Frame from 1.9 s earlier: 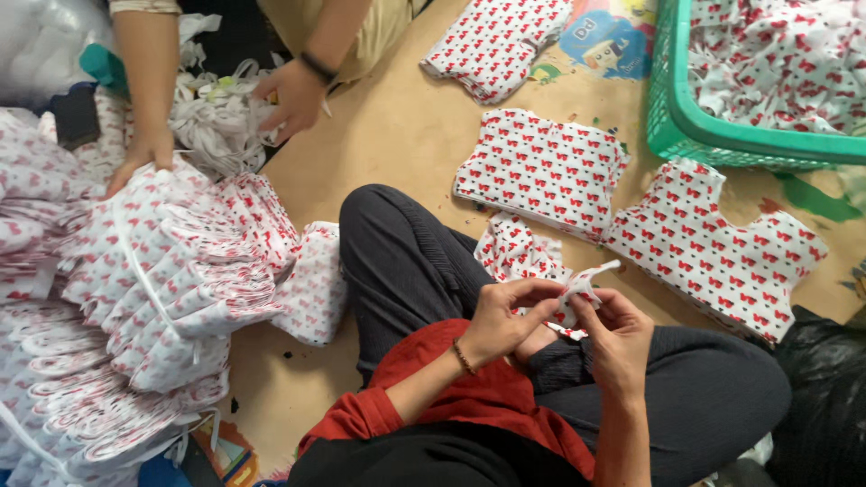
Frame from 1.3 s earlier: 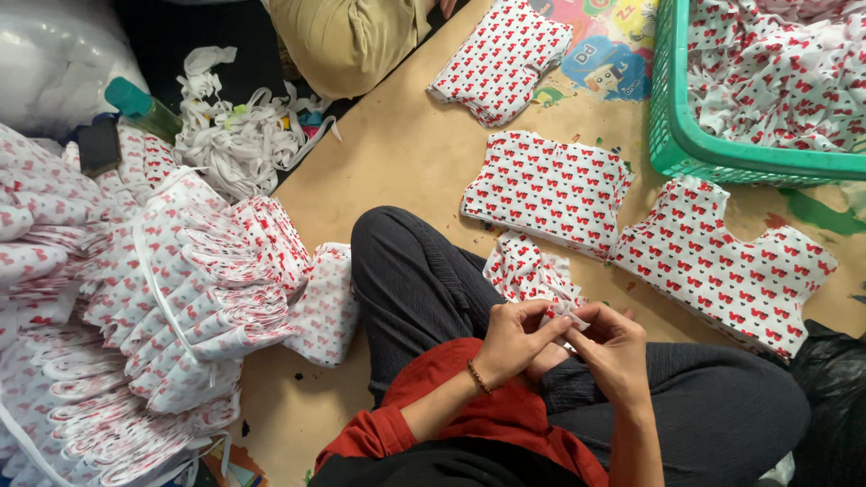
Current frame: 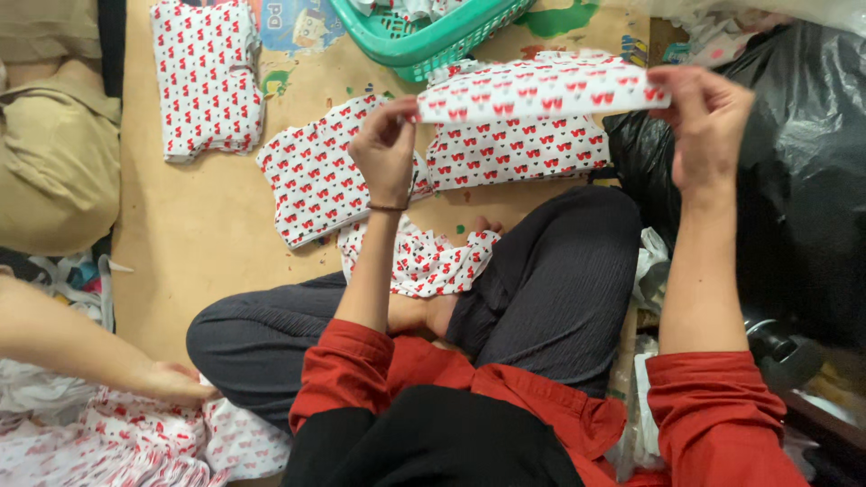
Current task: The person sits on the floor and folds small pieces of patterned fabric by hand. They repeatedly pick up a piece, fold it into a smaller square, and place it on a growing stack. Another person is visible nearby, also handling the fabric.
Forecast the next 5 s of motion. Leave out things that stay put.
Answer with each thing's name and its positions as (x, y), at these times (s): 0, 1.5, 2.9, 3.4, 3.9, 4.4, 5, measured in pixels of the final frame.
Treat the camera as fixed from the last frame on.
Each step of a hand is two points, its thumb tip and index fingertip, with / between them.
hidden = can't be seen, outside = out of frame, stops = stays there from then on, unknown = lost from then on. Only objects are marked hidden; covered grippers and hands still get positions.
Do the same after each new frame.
white fabric piece with red print: (539, 89) (506, 139) stops
white fabric piece with red print: hidden (400, 285) (380, 321) (355, 292) (365, 272) (432, 239) (530, 82)
left hand: (414, 114)/(416, 107) (411, 283)/(410, 278) (396, 289)/(411, 269) (350, 267)/(357, 259) (380, 293)/(358, 263) (359, 224)/(351, 223) (422, 102)/(419, 95)
right hand: (672, 69)/(653, 74) (416, 295)/(415, 278) (419, 268)/(409, 269) (433, 269)/(429, 263) (420, 258)/(422, 244) (539, 225)/(567, 191) (637, 77)/(637, 63)

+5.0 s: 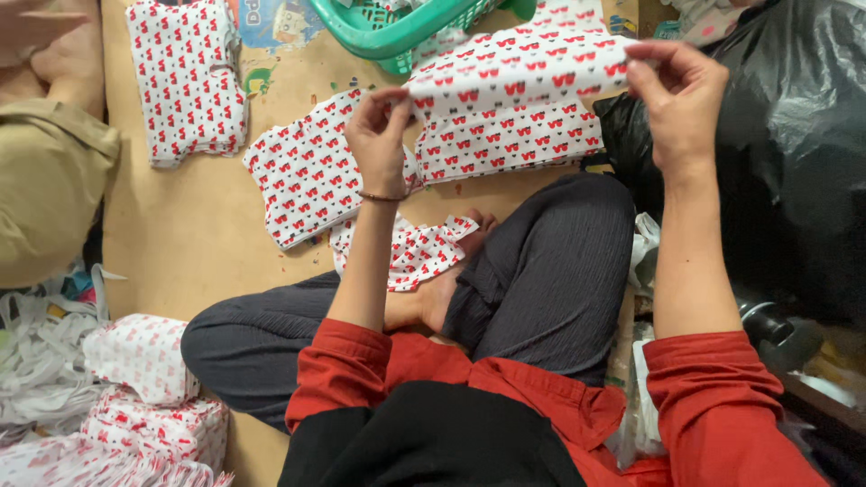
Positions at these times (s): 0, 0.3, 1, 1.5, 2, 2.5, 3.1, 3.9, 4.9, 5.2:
white fabric piece with red print: (517, 74) (502, 118) (496, 140) (496, 140) (496, 140) (496, 140) (496, 140) (496, 140) hidden hidden
white fabric piece with red print: hidden hidden hidden (416, 269) (417, 263) (380, 275) (418, 241) (520, 80) (498, 128) (498, 128)
white fabric piece with red print: hidden hidden hidden hidden hidden hidden hidden hidden (462, 14) (449, 203)
left hand: (409, 98)/(406, 92) (438, 167)/(435, 159) (364, 270)/(366, 259) (427, 290)/(420, 263) (399, 289)/(402, 281) (401, 272)/(385, 278) (335, 271)/(332, 268) (424, 129)/(430, 126) (406, 199)/(407, 185) (415, 208)/(416, 189)
right hand: (628, 63)/(628, 49) (579, 140)/(578, 129) (489, 214)/(471, 200) (421, 264)/(423, 261) (434, 218)/(428, 207) (387, 336)/(392, 288) (507, 203)/(507, 183) (620, 96)/(628, 81) (488, 46)/(484, 31) (482, 177)/(483, 155)

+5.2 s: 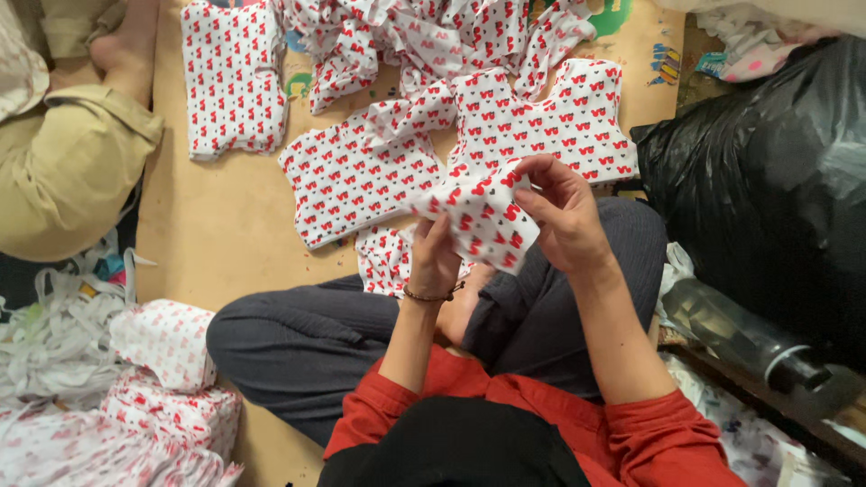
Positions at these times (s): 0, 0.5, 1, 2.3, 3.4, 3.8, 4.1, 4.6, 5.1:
white fabric piece with red print: (480, 216) (474, 288) (470, 310) (551, 122) (305, 159) (344, 174) (353, 178) stops
white fabric piece with red print: (409, 116) (409, 116) (409, 116) (409, 116) (409, 116) (409, 116) (416, 119) (413, 139) (402, 243)
left hand: (444, 219)/(446, 200) (455, 278)/(452, 272) (505, 313)/(472, 265) (441, 88)/(445, 76) (280, 205)/(275, 202) (318, 239)/(320, 231) (320, 236)/(323, 232) (342, 221)/(358, 214) (369, 249)/(371, 237)
right hand: (518, 194)/(521, 172) (490, 214)/(484, 213) (456, 254)/(461, 229) (658, 83)/(658, 77) (399, 161)/(397, 151) (421, 192)/(417, 186) (436, 116)/(433, 116) (462, 122)/(449, 137) (418, 253)/(415, 228)

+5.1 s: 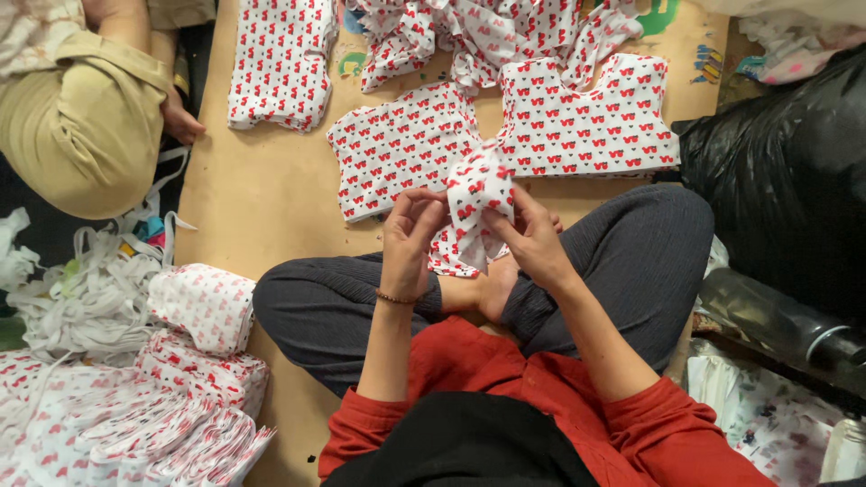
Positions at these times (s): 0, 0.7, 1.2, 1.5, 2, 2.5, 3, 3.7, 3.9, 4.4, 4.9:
white fabric piece with red print: (479, 196) (493, 233) (527, 241) (535, 203) (510, 181) (395, 114) (401, 140) (401, 142) (403, 143) (401, 140) (379, 112)
left hand: (438, 206)/(438, 196) (439, 250)/(426, 237) (487, 221)/(478, 222) (496, 195)/(506, 189) (404, 189)/(408, 183) (293, 118)/(295, 107) (348, 204)/(353, 198) (347, 206)/(350, 201) (347, 210)/(350, 208) (377, 206)/(366, 189) (319, 172)/(327, 154)
right hand: (484, 213)/(482, 189) (506, 217)/(503, 206) (528, 194)/(519, 189) (530, 192)/(520, 188) (611, 148)/(600, 140) (506, 83)/(492, 69) (473, 166)/(467, 161) (477, 174)/(482, 162) (474, 178)/(484, 167) (469, 164)/(474, 162) (452, 78)/(445, 69)

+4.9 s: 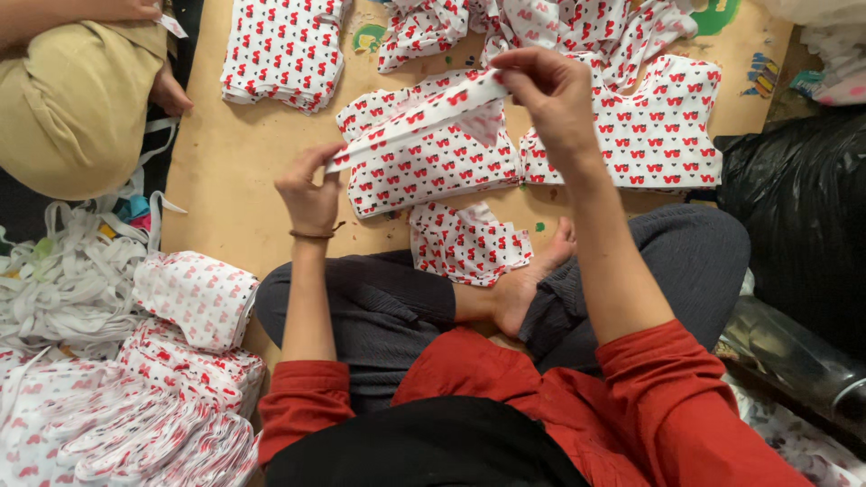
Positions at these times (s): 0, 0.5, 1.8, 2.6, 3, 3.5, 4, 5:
white fabric piece with red print: (422, 119) (441, 140) (455, 169) (458, 170) (413, 88) (426, 136) stops
left hand: (333, 165)/(344, 147) (351, 179)/(341, 176) (345, 187)/(323, 182) (343, 189)/(344, 185) (295, 128)/(307, 129) (364, 198)/(369, 192) (395, 218)/(386, 217) (457, 264)/(461, 245)
right hand: (500, 76)/(494, 67) (552, 102)/(556, 86) (578, 114)/(576, 105) (570, 129)/(569, 117) (532, 68)/(515, 78) (505, 160)/(497, 156) (495, 210)/(493, 194) (526, 236)/(525, 225)

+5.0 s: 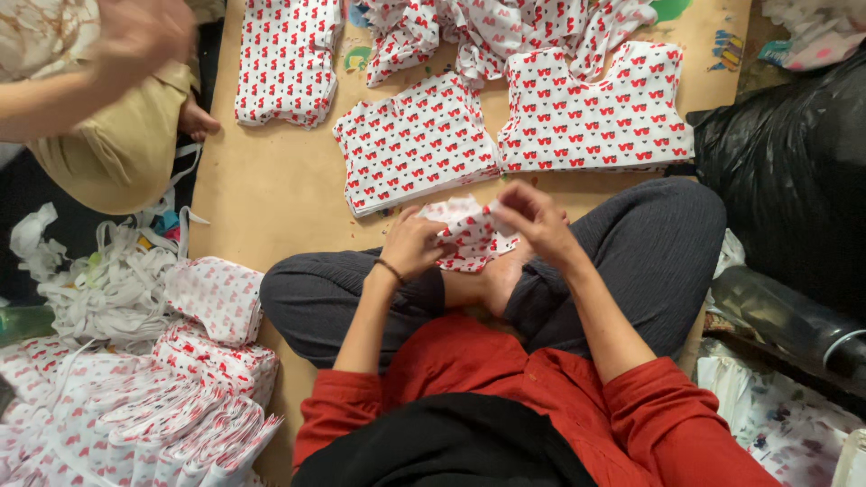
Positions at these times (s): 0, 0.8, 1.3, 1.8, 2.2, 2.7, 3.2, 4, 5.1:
white fabric piece with red print: (467, 227) (349, 318) (309, 330) (297, 332) (285, 313) (364, 309) (359, 307) (405, 246) (463, 220)
white fabric piece with red print: hidden hidden (376, 307) (371, 309) (395, 297) hidden hidden hidden hidden
left hand: (444, 252)/(447, 234) (310, 375)/(306, 370) (270, 376)/(269, 372) (251, 373)/(254, 362) (209, 394)/(200, 378) (300, 369)/(301, 368) (312, 355)/(296, 354) (318, 279)/(301, 284) (363, 253)/(346, 251)
right hand: (494, 213)/(493, 203) (397, 326)/(397, 314) (388, 324)/(386, 315) (399, 319)/(401, 310) (402, 274)/(324, 299) (445, 294)/(448, 276) (398, 349)/(386, 317) (482, 212)/(484, 196) (581, 173)/(584, 168)

